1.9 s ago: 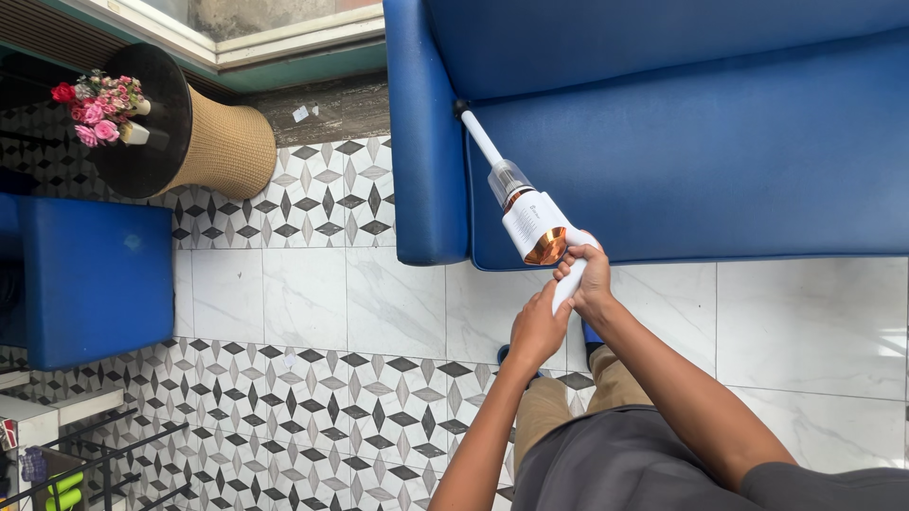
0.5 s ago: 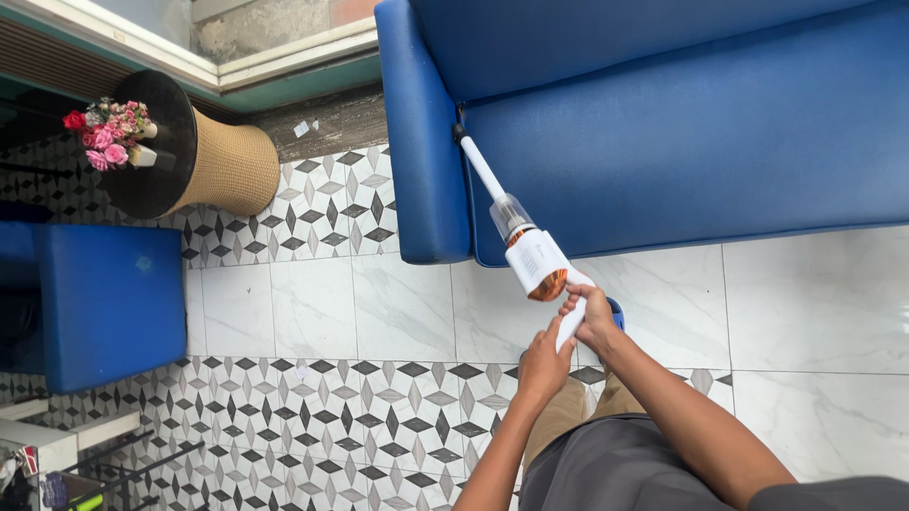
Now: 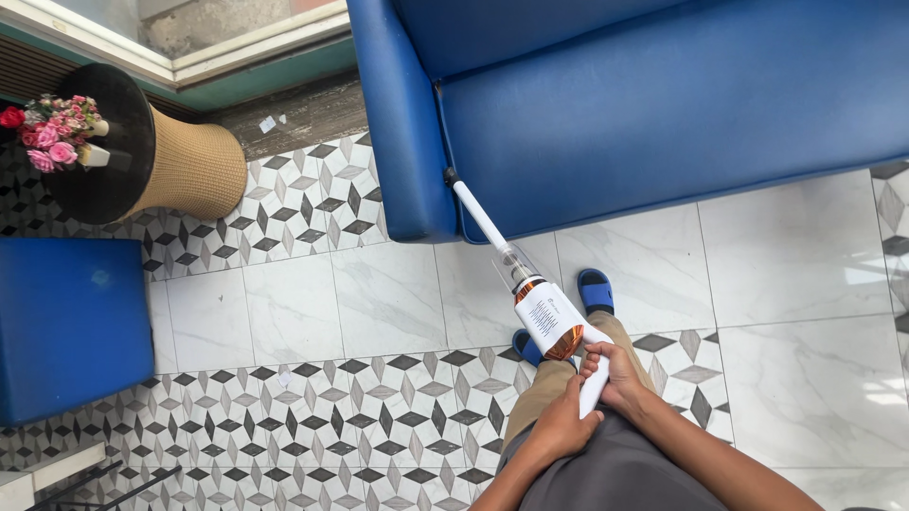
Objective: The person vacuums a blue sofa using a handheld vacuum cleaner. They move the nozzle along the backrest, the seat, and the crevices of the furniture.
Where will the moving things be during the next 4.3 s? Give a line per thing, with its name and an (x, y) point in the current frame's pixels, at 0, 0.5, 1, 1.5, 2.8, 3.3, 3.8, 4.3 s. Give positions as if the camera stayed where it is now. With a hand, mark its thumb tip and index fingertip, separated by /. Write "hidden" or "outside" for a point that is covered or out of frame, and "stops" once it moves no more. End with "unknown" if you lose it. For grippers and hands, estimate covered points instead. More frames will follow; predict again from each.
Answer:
white and copper handheld vacuum: (541, 304) (545, 292) (513, 207) (503, 184) (520, 235) (514, 230) (514, 220) (527, 291)
left hand: (599, 417)/(577, 376) (599, 415)/(577, 367) (560, 296)/(546, 270) (546, 258)/(532, 237) (571, 337)/(554, 305) (561, 322)/(544, 294) (568, 303)/(554, 276) (558, 392)/(555, 378)
right hand: (588, 347)/(593, 349) (600, 339)/(595, 317) (557, 246)/(556, 228) (544, 219)/(541, 215) (568, 281)/(566, 261) (557, 269)/(555, 250) (563, 245)/(558, 233) (566, 328)/(568, 328)

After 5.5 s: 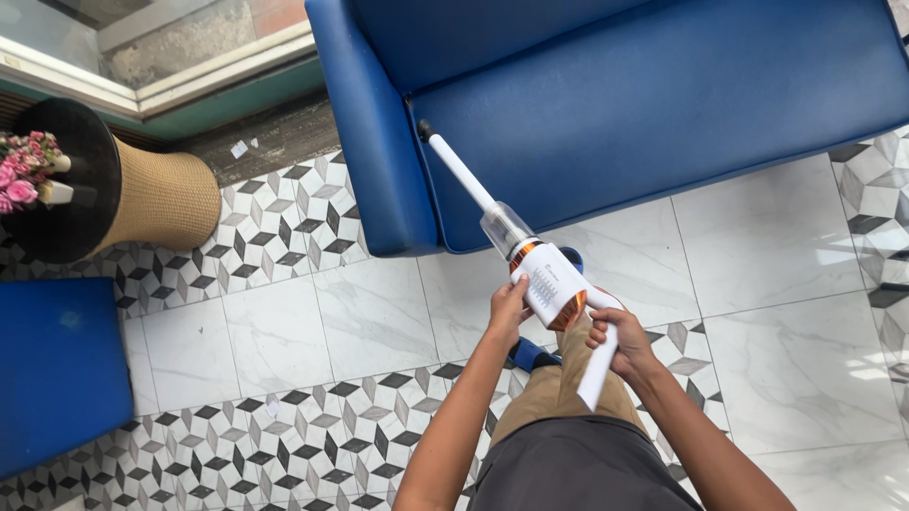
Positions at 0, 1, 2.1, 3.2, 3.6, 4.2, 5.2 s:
white and copper handheld vacuum: (540, 270) (525, 276) (500, 235) (565, 364) (557, 300) (509, 214) (537, 299)
left hand: (524, 275)/(531, 280) (521, 262)/(521, 267) (500, 243)/(498, 250) (550, 342)/(560, 352) (541, 282)/(550, 286) (495, 218)/(501, 230) (508, 264)/(518, 273)
right hand: (595, 316)/(591, 292) (579, 313)/(572, 289) (546, 264)/(540, 245) (635, 408)/(621, 378) (621, 344)/(610, 313) (562, 244)/(554, 220) (602, 344)/(591, 309)

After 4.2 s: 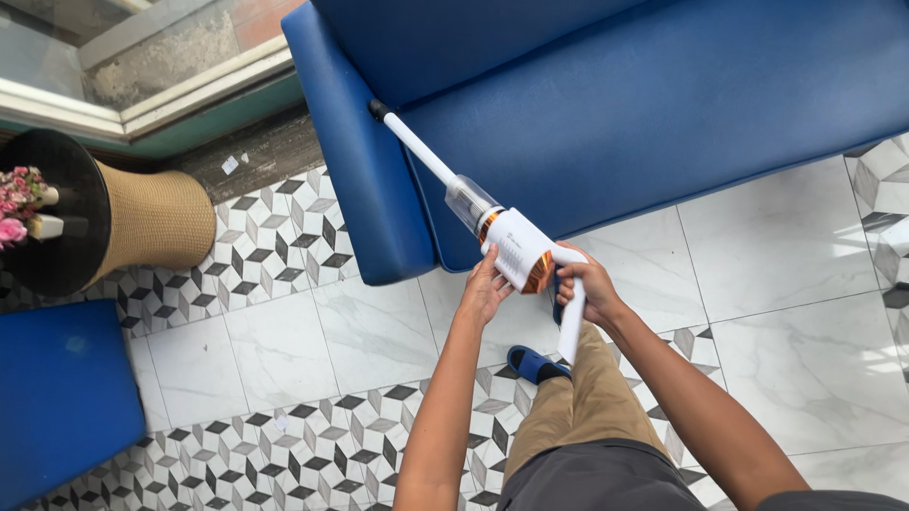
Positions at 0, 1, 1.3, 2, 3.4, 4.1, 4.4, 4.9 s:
white and copper handheld vacuum: (507, 237) (539, 325) (497, 223) (542, 319) (492, 218) (582, 400) stops
left hand: (493, 243)/(499, 249) (508, 288)/(519, 293) (479, 250)/(487, 255) (491, 288)/(504, 290) (474, 277)/(491, 284) (519, 344)/(534, 350) (524, 343)/(533, 352) (533, 347)/(540, 359)
right hand: (563, 272)/(555, 244) (606, 378)/(594, 338) (541, 262)/(538, 229) (610, 377)/(598, 332) (549, 263)/(538, 225) (660, 465)/(644, 417) stops

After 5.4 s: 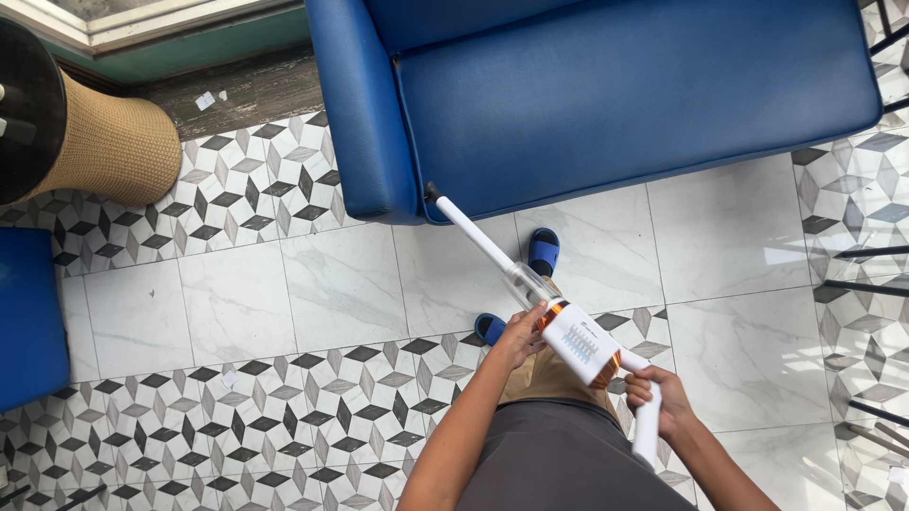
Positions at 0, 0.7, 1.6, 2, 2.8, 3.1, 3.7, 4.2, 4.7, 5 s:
white and copper handheld vacuum: (568, 329) (552, 342) (556, 348) (527, 306) (538, 321) (541, 313) (539, 320) (525, 292) (536, 315) (508, 272)
left hand: (542, 304)/(536, 312) (536, 313)/(541, 317) (536, 313)/(538, 317) (509, 275)/(522, 282) (514, 288)/(530, 294) (518, 283)/(537, 288) (506, 294)/(530, 294) (503, 293)/(520, 288) (515, 304)/(522, 307) (506, 287)/(512, 285)
right hand: (637, 372)/(636, 373) (629, 394)/(616, 387) (630, 396)/(617, 388) (581, 349)/(576, 345) (610, 367)/(606, 362) (606, 355)/(600, 351) (619, 366)/(609, 350) (578, 332)/(568, 298) (599, 352)/(586, 334) (559, 310)/(550, 297)

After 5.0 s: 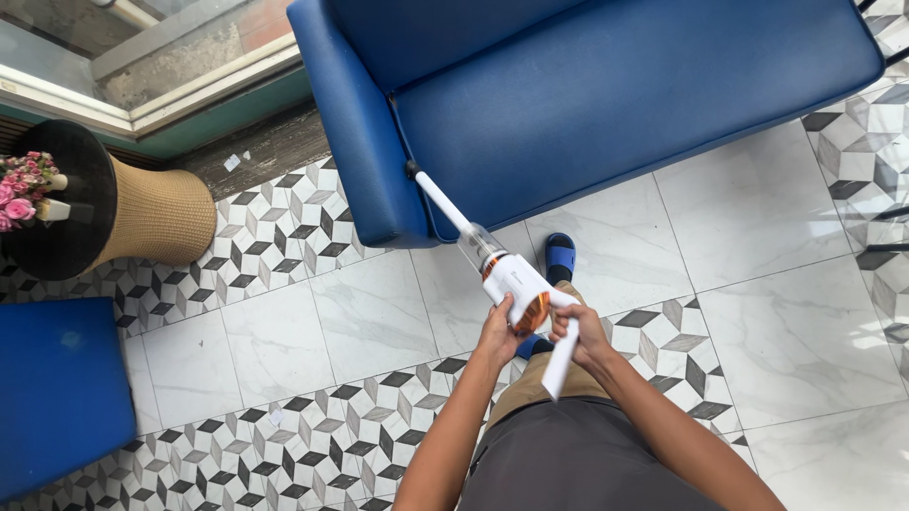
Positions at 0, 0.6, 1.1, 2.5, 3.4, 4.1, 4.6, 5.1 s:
white and copper handheld vacuum: (510, 281) (531, 323) (546, 308) (466, 165) (508, 327) (450, 314) (470, 325) (453, 403)
left hand: (509, 296)/(516, 295) (518, 315)/(525, 317) (515, 307)/(529, 310) (486, 268)/(499, 264) (466, 303)/(494, 306) (422, 298)/(453, 284) (439, 304)/(467, 297) (424, 354)/(459, 345)
right hand: (562, 313)/(553, 302) (592, 348)/(579, 321) (619, 351)/(602, 316) (512, 209)/(503, 176) (568, 378)/(525, 352) (498, 378)/(452, 356) (507, 402)/(500, 365) (482, 486)/(490, 444)

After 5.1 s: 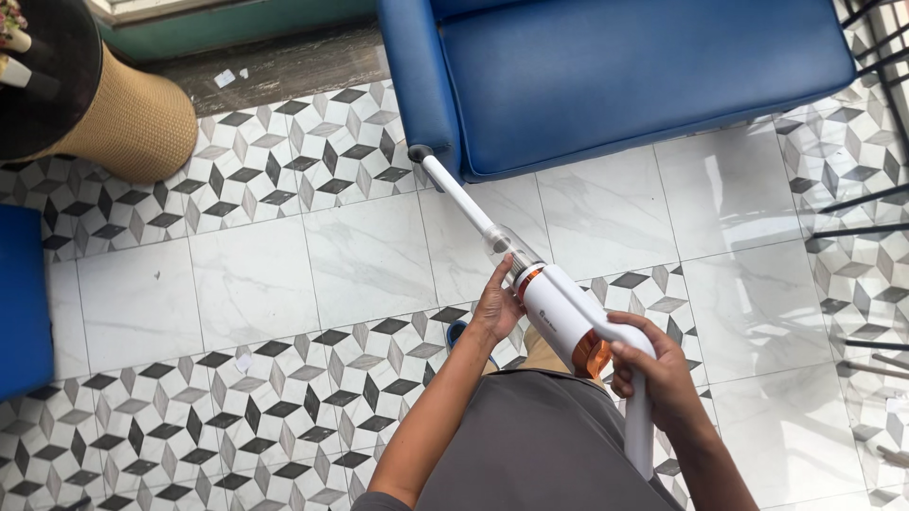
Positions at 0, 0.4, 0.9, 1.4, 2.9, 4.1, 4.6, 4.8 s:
white and copper handheld vacuum: (548, 298) (524, 301) (501, 310) (493, 226) (485, 208) (491, 190) (495, 202) (506, 203)
left hand: (508, 260)/(527, 265) (496, 259)/(518, 267) (484, 270)/(506, 281) (543, 289)/(498, 189) (547, 263)/(533, 236) (547, 247)/(536, 223) (561, 261)/(552, 240) (570, 269)/(556, 243)
right hand: (614, 346)/(607, 318) (593, 362)/(593, 322) (501, 433)/(496, 407) (518, 173)/(528, 175) (515, 213)/(524, 217) (525, 204)/(527, 201) (529, 216)/(534, 217) (546, 219)/(551, 219)

